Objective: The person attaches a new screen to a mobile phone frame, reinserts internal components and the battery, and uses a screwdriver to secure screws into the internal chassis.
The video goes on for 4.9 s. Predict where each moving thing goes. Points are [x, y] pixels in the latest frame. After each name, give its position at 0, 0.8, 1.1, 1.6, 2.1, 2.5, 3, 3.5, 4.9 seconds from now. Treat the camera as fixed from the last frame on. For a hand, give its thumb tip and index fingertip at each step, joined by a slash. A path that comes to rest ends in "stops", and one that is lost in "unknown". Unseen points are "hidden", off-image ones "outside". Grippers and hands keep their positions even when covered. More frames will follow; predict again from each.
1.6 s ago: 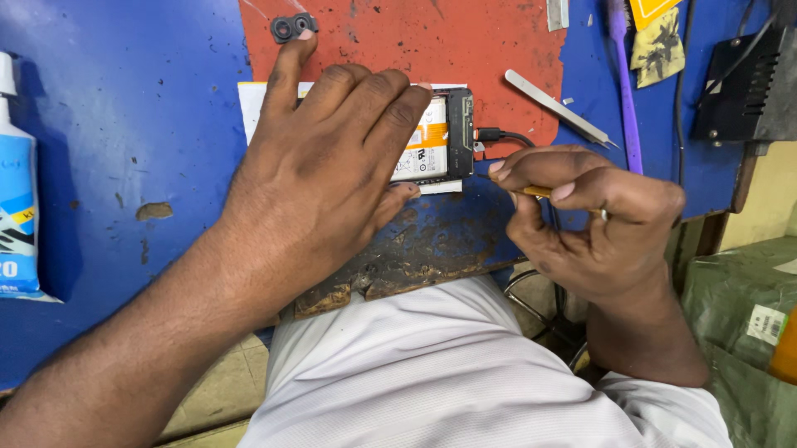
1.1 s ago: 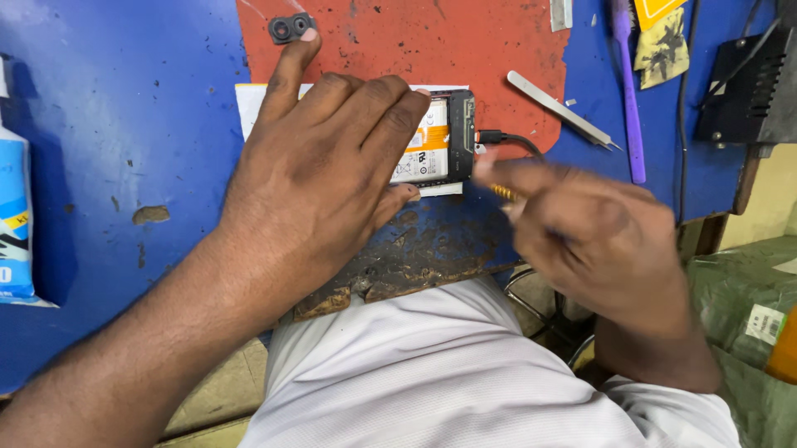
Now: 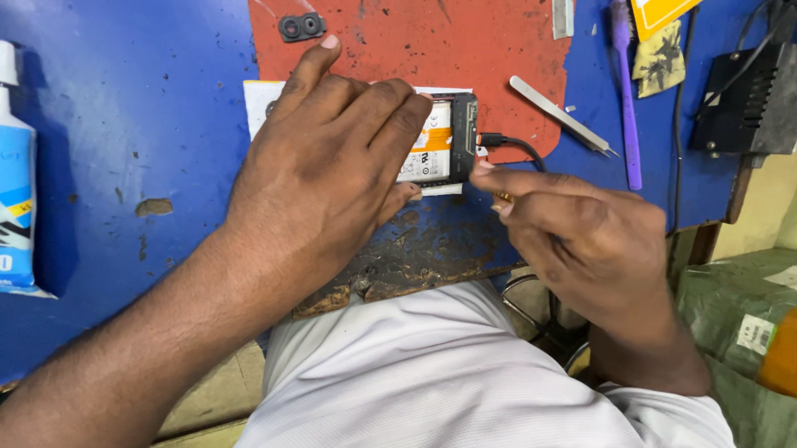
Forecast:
gold precision screwdriver: [504, 198] [522, 191] [522, 199] [526, 154] [532, 91] [539, 20] [523, 118] [524, 123] [529, 98]
left hand: [408, 201]/[415, 102] [403, 201]/[412, 103] [403, 204]/[416, 104] [258, 54]/[279, 5] outside [368, 116]/[337, 71] [370, 128]/[346, 118] [408, 158]/[392, 126] [394, 211]/[387, 109]
right hand: [501, 202]/[532, 210] [504, 194]/[542, 184] [490, 193]/[534, 180] outside outside [474, 35]/outside [472, 111]/[556, 81] [484, 126]/[568, 95] [487, 98]/[545, 86]

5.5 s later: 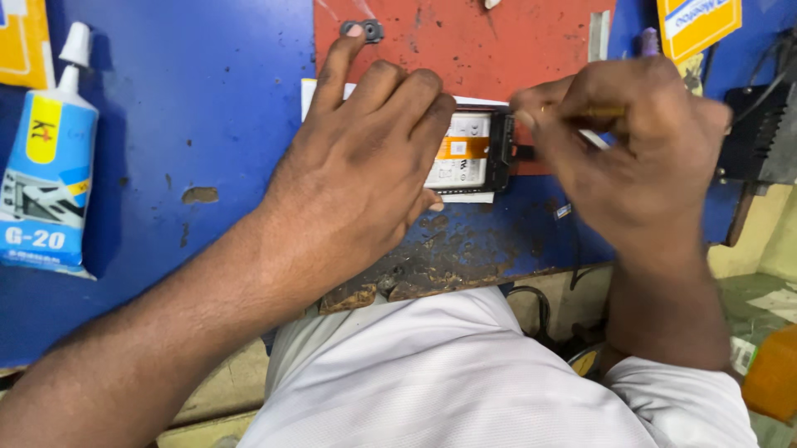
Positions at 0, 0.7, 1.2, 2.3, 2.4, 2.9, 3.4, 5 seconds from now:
gold precision screwdriver: [583, 113] [579, 114] outside outside outside outside [517, 27] [345, 161]
left hand: [428, 205]/[433, 103] [427, 196]/[437, 100] [434, 163]/[445, 65] [384, 56]/[368, 14] [381, 56]/[366, 25] [384, 58]/[363, 44] [389, 95]/[368, 52] unknown
right hand: [534, 103]/[583, 92] [536, 107]/[584, 90] outside outside outside [464, 4]/outside [472, 63]/outside [345, 168]/[338, 153]

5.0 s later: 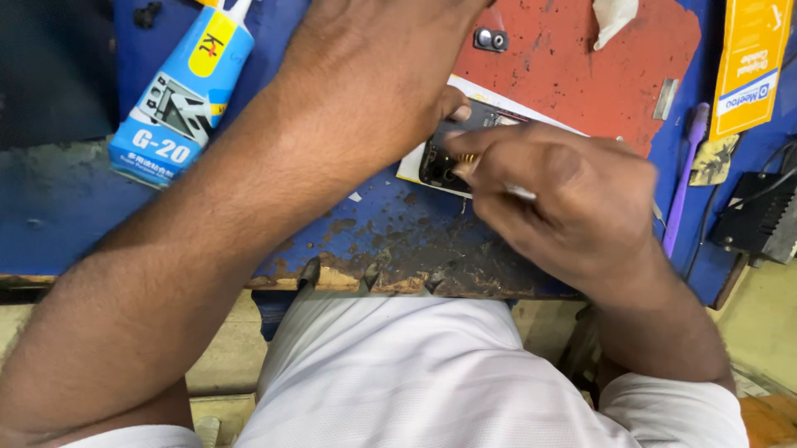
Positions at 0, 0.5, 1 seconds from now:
right hand: [465, 172]/[491, 156] [456, 181]/[475, 164] [458, 176]/[473, 161]

